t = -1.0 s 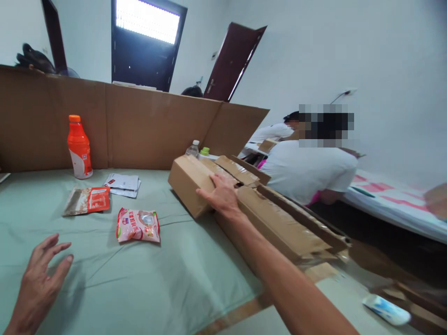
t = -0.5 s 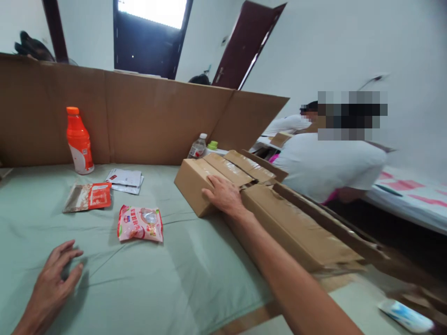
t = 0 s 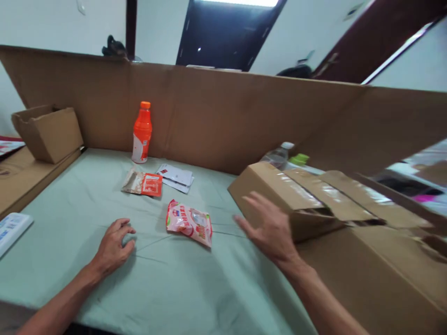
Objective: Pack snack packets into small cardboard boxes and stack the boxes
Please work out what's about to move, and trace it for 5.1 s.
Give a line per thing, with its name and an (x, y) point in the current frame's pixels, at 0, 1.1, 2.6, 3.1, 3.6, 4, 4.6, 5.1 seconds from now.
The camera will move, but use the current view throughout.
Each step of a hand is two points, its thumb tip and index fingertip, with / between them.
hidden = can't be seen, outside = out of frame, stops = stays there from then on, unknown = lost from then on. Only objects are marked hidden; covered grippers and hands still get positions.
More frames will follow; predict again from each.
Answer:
small cardboard box with torn flaps: (50, 133) (58, 139) hidden hidden (139, 229) (139, 229) (139, 229) (146, 261)
red and beige Squirrels snack packet: (142, 183) (142, 183) (143, 184) (161, 169) (218, 236) hidden hidden (133, 227)
pink snack packet: (189, 222) (187, 204) (192, 201) (192, 201) (192, 201) (192, 201) hidden hidden
left hand: (136, 239)/(136, 234) (57, 132)/(53, 130) unknown
right hand: (236, 214)/(241, 196) (192, 214)/(193, 203) (156, 182)/(158, 184) (178, 173)/(180, 181) (287, 228)/(275, 235) outside/(301, 265) outside/(215, 315) (165, 227)/(162, 225)

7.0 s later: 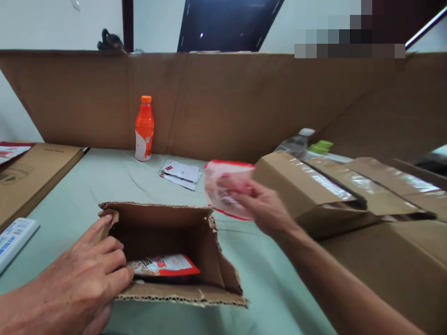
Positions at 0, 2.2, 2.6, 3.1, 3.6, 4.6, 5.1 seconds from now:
small cardboard box with torn flaps: (171, 256) hidden (155, 246) (157, 249) (154, 256) (159, 241) (162, 243)
pink snack packet: (229, 188) (144, 249) stops
white Super Meal sachet: (182, 170) (224, 155) (200, 200) (262, 166) (168, 202) (155, 237) (155, 237)
white Super Meal sachet: (180, 181) (195, 126) (207, 214) (184, 196) (184, 196) (184, 196) (189, 197)
right hand: (224, 191)/(218, 188) (216, 168)/(215, 163) (204, 202)/(217, 215) (279, 173)/(281, 173) (202, 211)/(185, 215) (208, 185)/(208, 189) (195, 203)/(198, 205)

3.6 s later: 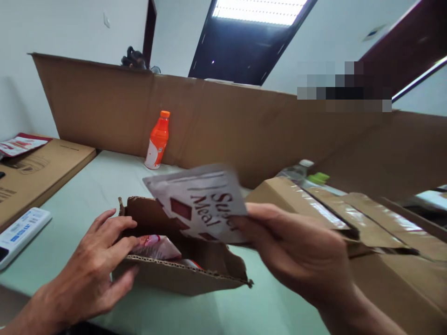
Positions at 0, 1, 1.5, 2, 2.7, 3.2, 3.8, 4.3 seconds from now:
small cardboard box with torn flaps: (178, 253) (180, 241) (184, 243) (185, 254) (184, 252) (173, 244) (180, 247) (173, 243)
white Super Meal sachet: (199, 205) (169, 239) (169, 239) (169, 239) hidden hidden hidden hidden
white Super Meal sachet: (198, 204) (198, 204) (199, 206) (186, 215) (156, 234) (169, 232) (169, 232) hidden
left hand: (128, 255)/(144, 244) (132, 253)/(165, 238) (138, 251)/(169, 244) (138, 262)/(143, 267) (131, 259)/(152, 250) (126, 248)/(134, 225) (135, 236)/(139, 224) (132, 234)/(135, 221)
right hand: (231, 216)/(217, 217) (219, 197)/(218, 201) (204, 213)/(206, 215) unknown

